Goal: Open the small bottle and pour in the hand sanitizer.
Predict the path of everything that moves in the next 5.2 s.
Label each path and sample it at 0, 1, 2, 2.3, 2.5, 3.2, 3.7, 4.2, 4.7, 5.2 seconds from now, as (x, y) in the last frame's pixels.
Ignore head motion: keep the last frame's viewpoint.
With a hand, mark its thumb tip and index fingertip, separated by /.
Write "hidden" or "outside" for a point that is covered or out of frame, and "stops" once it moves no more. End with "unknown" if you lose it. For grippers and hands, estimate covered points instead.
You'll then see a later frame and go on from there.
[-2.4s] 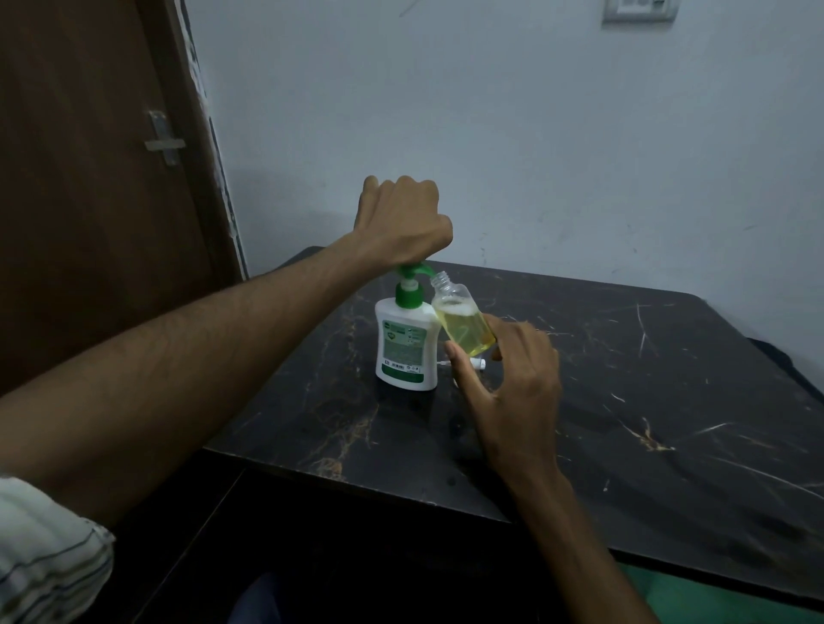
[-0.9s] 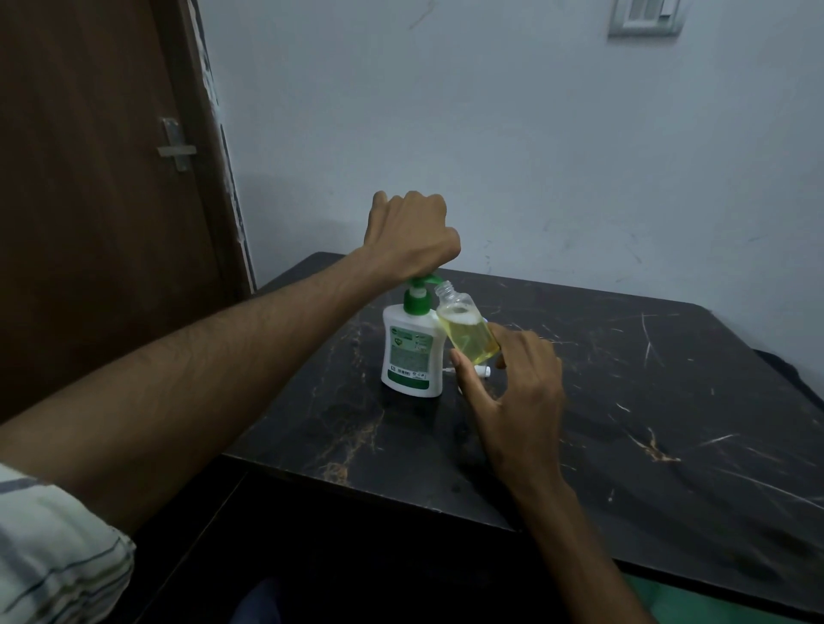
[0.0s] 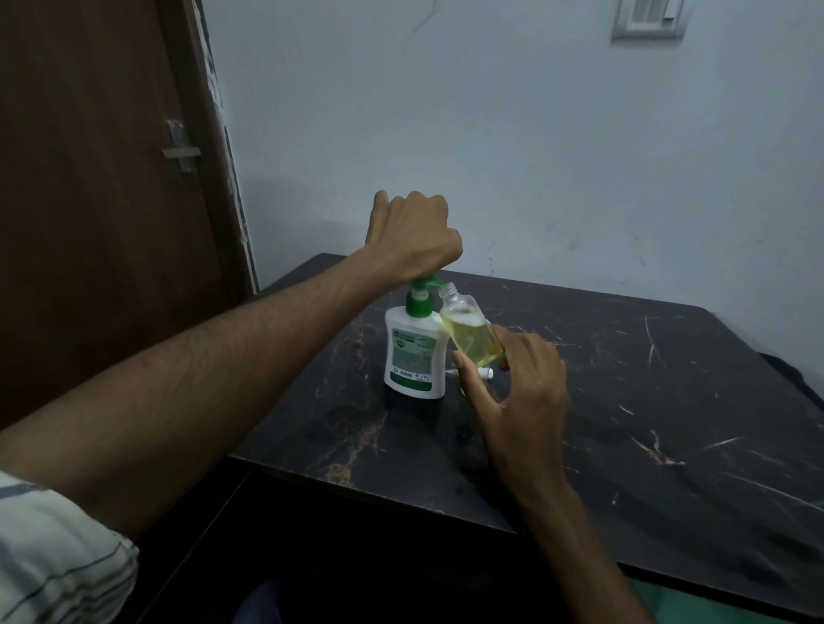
left hand: (437, 228)/(425, 232) (436, 229)/(424, 232) (433, 236)/(424, 239) (439, 255)/(434, 269) (431, 240)/(435, 256) (441, 249)/(434, 260) (446, 239)/(434, 254) stops

